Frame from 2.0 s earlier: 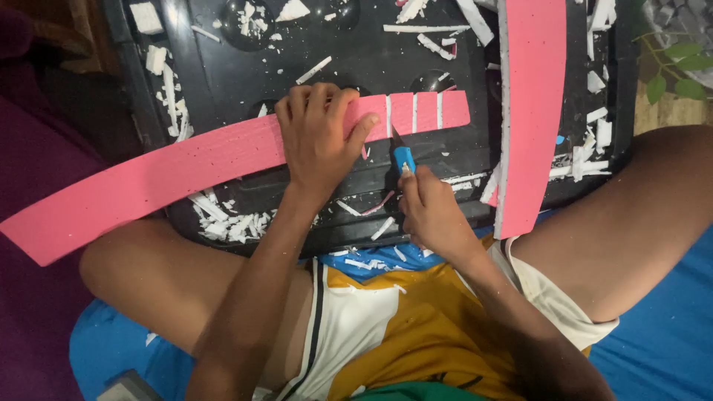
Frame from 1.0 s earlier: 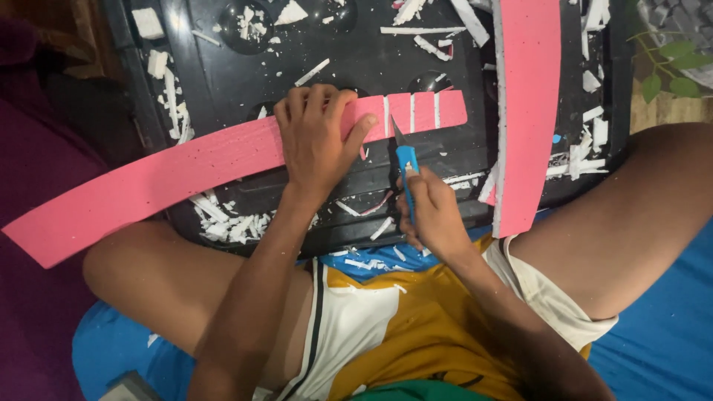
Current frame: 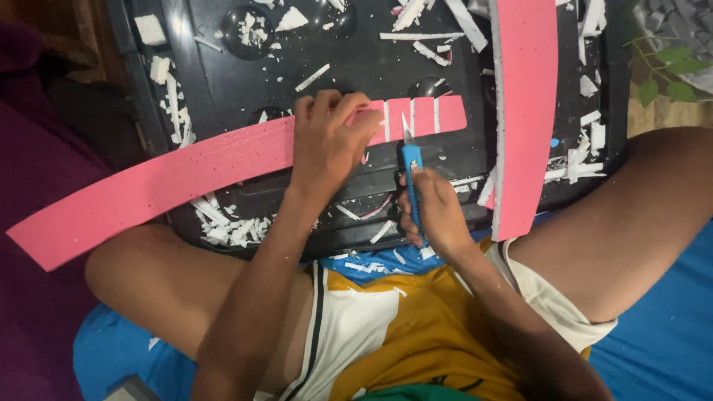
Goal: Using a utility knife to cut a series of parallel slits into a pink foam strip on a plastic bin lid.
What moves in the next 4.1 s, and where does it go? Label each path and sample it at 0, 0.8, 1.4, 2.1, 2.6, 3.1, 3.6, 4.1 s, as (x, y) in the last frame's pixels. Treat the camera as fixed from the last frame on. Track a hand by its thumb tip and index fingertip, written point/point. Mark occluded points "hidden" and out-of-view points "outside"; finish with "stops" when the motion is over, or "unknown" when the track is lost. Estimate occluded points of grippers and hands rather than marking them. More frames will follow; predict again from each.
blue utility knife: (413, 167) (417, 162) (407, 144) (404, 143) (402, 132) (403, 131) (405, 137) (408, 146)
curved pink foam strip with slits: (237, 155) (253, 149) (261, 149) stops
left hand: (373, 123)/(376, 120) (355, 142)/(334, 101) (367, 144)/(344, 102) (369, 142)/(359, 112) stops
right hand: (416, 171)/(400, 183) (414, 167)/(401, 173) (401, 150)/(388, 157) (399, 150)/(390, 163) (399, 140)/(390, 157) (398, 139)/(390, 156) (400, 147)/(394, 167) (404, 156)/(408, 173)

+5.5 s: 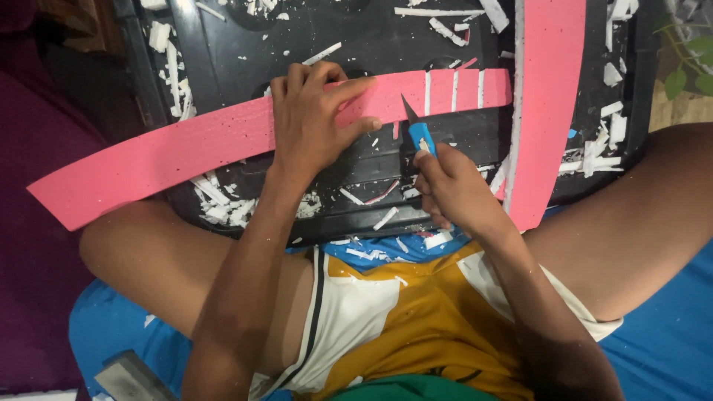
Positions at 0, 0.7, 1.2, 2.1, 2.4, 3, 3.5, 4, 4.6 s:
blue utility knife: (423, 143) (415, 107) (416, 120) (418, 131) (419, 137) (420, 150) (418, 157) (417, 162) (417, 165)
right hand: (420, 151)/(424, 173) (411, 115)/(420, 138) (413, 130)/(420, 150) (415, 141)/(423, 161) (416, 149)/(427, 171) (417, 160)/(430, 182) (417, 165)/(420, 187) (416, 172)/(417, 192) (417, 174)/(423, 197)

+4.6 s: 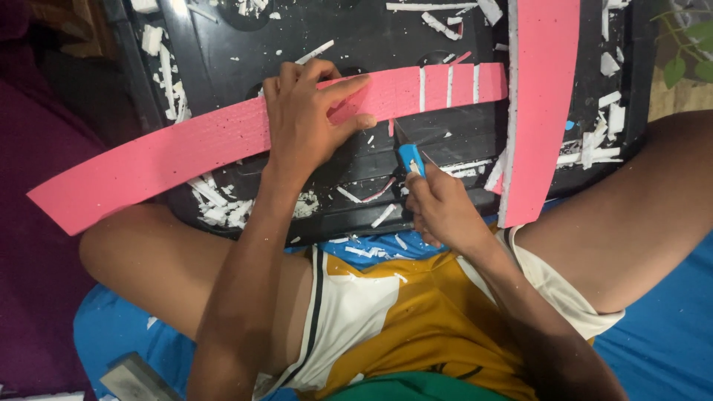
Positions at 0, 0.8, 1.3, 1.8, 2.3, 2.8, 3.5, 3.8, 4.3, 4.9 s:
blue utility knife: (412, 163) (422, 142) (395, 124) (394, 117) (393, 123) (392, 136) (393, 146) (394, 153) (395, 163) (405, 172)
right hand: (412, 171)/(419, 195) (423, 167)/(422, 181) (387, 146)/(383, 140) (385, 133)/(390, 153) (385, 137)/(391, 162) (386, 150)/(392, 176) (386, 159)/(396, 184) (388, 166)/(392, 187) (390, 179)/(395, 193) (401, 196)/(406, 188)

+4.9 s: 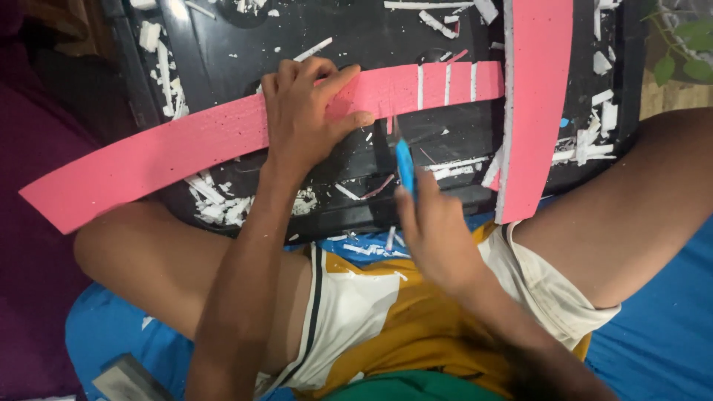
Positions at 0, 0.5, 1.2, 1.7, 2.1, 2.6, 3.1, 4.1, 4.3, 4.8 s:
blue utility knife: (404, 167) (395, 112) (393, 118) (392, 130) (394, 143) (396, 156) (400, 166) (409, 110) stops
right hand: (401, 190)/(406, 183) (391, 124)/(391, 151) (387, 130)/(385, 159) (389, 143)/(389, 169) (388, 158)/(392, 175) (390, 176)/(398, 186) (395, 187)/(402, 197) (417, 119)/(398, 136) stops

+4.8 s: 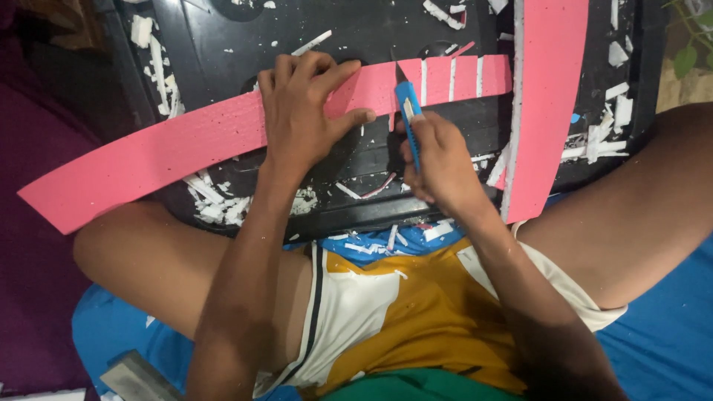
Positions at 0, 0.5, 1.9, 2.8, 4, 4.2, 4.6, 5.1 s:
blue utility knife: (409, 107) (410, 140) (403, 116) (400, 110) (398, 109) (399, 108) (399, 106) (398, 125)
thin pink and white foam sliver: hidden hidden (393, 90) (337, 103) stops
right hand: (416, 115)/(399, 134) (418, 151)/(403, 171) (407, 129)/(392, 144) (403, 129)/(403, 153) (402, 129)/(395, 148) (402, 128)/(397, 148) (403, 124)/(397, 145) (400, 141)/(392, 164)

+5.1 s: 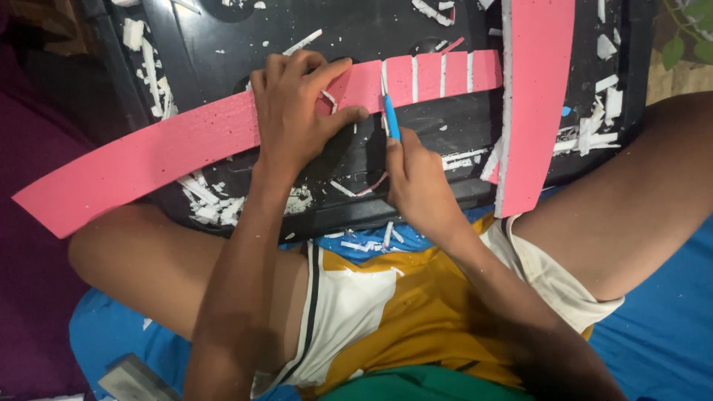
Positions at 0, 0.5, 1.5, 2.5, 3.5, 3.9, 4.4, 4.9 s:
blue utility knife: (391, 120) (417, 105) (504, 77) (414, 115) (408, 105) (410, 100) (411, 98) (414, 107)
curved pink foam strip with slits: (254, 119) (254, 119) (242, 105) (267, 118) stops
left hand: (372, 115)/(349, 64) (372, 111)/(348, 64) (343, 101)/(318, 46) (365, 129)/(336, 64) (363, 124)/(339, 66) (363, 123)/(339, 66) (362, 125)/(339, 69) (368, 125)/(333, 69)
right hand: (393, 136)/(386, 160) (411, 131)/(416, 123) (507, 96)/(481, 84) (412, 122)/(403, 116) (410, 111)/(397, 119) (410, 106)/(400, 116) (413, 105)/(405, 109) (414, 114)/(418, 131)

